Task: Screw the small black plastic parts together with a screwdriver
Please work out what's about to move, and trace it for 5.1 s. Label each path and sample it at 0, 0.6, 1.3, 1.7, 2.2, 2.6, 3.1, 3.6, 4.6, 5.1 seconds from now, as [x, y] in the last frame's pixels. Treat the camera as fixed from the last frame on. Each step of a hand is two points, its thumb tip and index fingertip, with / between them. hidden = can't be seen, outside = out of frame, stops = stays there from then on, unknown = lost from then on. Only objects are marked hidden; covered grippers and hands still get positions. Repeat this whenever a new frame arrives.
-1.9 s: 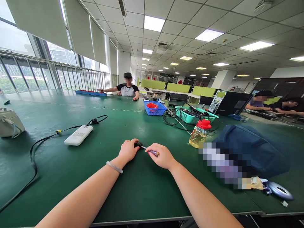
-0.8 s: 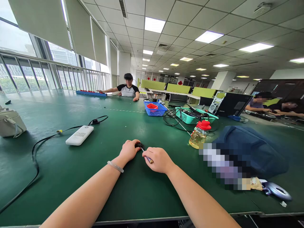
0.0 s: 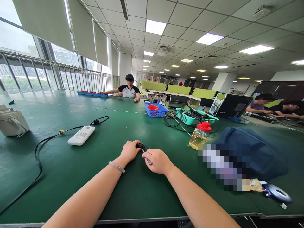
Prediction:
clear-handled screwdriver: [147, 158] [148, 158] [147, 158] [152, 151] [155, 146] [157, 145] [158, 145] [158, 143] stops
black plastic housing: [140, 146] [140, 146] [140, 146] [140, 146] [140, 146] [140, 146] [141, 148] [144, 149] stops
left hand: [139, 148]/[141, 143] [139, 148]/[140, 143] [139, 149]/[141, 143] [140, 148]/[141, 144] [141, 149]/[141, 144] [141, 149]/[141, 144] [142, 151]/[144, 146] [144, 151]/[145, 148] stops
right hand: [146, 158]/[144, 159] [146, 158]/[144, 159] [146, 158]/[144, 159] [151, 151]/[148, 152] [154, 142]/[153, 144] [154, 142]/[154, 143] [156, 141]/[158, 143] [157, 138]/[159, 142] [157, 139]/[161, 135] [160, 136]/[161, 134]

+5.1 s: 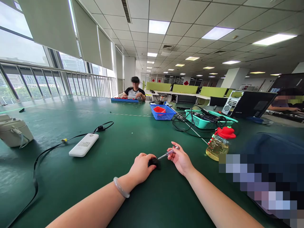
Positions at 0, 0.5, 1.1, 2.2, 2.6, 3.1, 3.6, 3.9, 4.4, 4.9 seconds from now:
right hand: [171, 146]/[172, 143] [171, 146]/[171, 143] [169, 147]/[173, 141] [170, 146]/[172, 147] [171, 146]/[172, 148] [173, 145]/[174, 150] [168, 154]/[170, 151] [166, 157]/[165, 153] [164, 160]/[161, 154] [168, 152]/[167, 148]

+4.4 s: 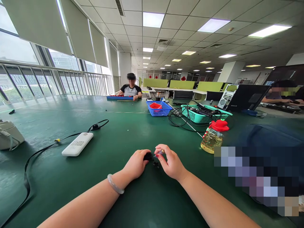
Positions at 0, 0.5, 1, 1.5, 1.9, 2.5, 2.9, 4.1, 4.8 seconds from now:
clear-handled screwdriver: [159, 153] [161, 150] [161, 153] [154, 157] [155, 154] [169, 146] [173, 147] [168, 154] [167, 156]
black plastic housing: [148, 156] [149, 157] [149, 157] [148, 156] [148, 157] [147, 155] [148, 156] [151, 161] [115, 165]
left hand: [147, 161]/[151, 153] [146, 162]/[152, 154] [148, 162]/[151, 152] [148, 161]/[152, 155] [147, 162]/[151, 152] [141, 155]/[148, 146] [139, 158]/[144, 154] [156, 169]/[158, 167] [116, 168]/[120, 167]
right hand: [158, 155]/[155, 150] [162, 147]/[161, 144] [163, 152]/[161, 147] [156, 159]/[150, 155] [159, 155]/[153, 149] [174, 143]/[177, 134] [176, 139]/[180, 133] [169, 144]/[168, 138] [168, 145]/[167, 139]

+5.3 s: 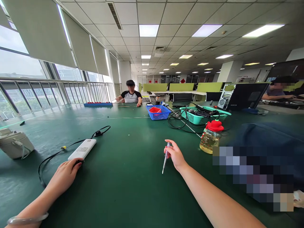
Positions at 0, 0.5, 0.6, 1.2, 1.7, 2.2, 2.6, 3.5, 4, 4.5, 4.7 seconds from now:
left hand: [80, 162]/[83, 160] [72, 158]/[75, 157] [72, 158]/[73, 158] [72, 162]/[77, 159] [71, 163]/[75, 160] [75, 163]/[77, 159] [76, 164]/[77, 161] [73, 165]/[76, 154] [76, 167]/[84, 160] [78, 168]/[83, 161] [78, 167]/[82, 162]

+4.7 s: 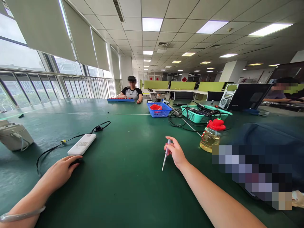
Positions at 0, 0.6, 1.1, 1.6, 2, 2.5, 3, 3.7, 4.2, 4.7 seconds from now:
clear-handled screwdriver: [166, 155] [163, 148] [164, 149] [163, 151] [150, 171] [152, 167] [152, 167] [155, 163] [159, 155] [165, 149]
black plastic housing: [77, 161] [147, 158] [149, 155] stops
left hand: [77, 160]/[81, 156] [145, 158]/[151, 159] [147, 157]/[154, 149] [147, 158]/[150, 145] [146, 156]/[147, 150] [145, 156]/[148, 151] [145, 157]/[148, 151] [148, 157]/[148, 151] stops
right hand: [166, 144]/[166, 138] [159, 149]/[160, 143] [161, 145]/[163, 151] [158, 149]/[160, 155] [144, 173]/[149, 175] [148, 166]/[150, 170] [148, 166]/[150, 169] [150, 162]/[154, 168] [155, 152]/[155, 161] [163, 140]/[164, 149]

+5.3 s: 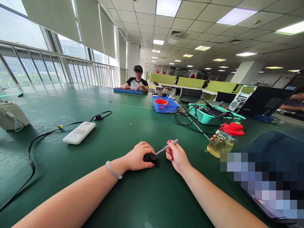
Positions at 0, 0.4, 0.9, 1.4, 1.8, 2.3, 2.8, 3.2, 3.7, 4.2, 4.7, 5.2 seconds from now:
clear-handled screwdriver: [167, 147] [167, 147] [168, 147] [168, 148] [169, 148] [167, 154] [168, 150] [166, 150] [168, 148] [169, 150] [161, 156] [164, 151]
left hand: [153, 167]/[156, 157] [153, 167]/[157, 158] [153, 167]/[157, 158] [154, 167]/[157, 157] [154, 167]/[157, 158] [153, 164]/[156, 156] [151, 159]/[155, 150] [151, 159]/[155, 150] [151, 160]/[155, 150] [152, 160]/[153, 149] [154, 160]/[155, 151] [152, 160]/[155, 151]
right hand: [167, 140]/[169, 144] [167, 139]/[170, 145] [169, 138]/[172, 146] [169, 139]/[172, 146] [170, 139]/[173, 146] [166, 141]/[170, 148] [169, 144]/[168, 149] [165, 144]/[166, 150] [166, 143]/[167, 147] [168, 145]/[168, 150] [156, 155]/[158, 160] [160, 149]/[161, 154]

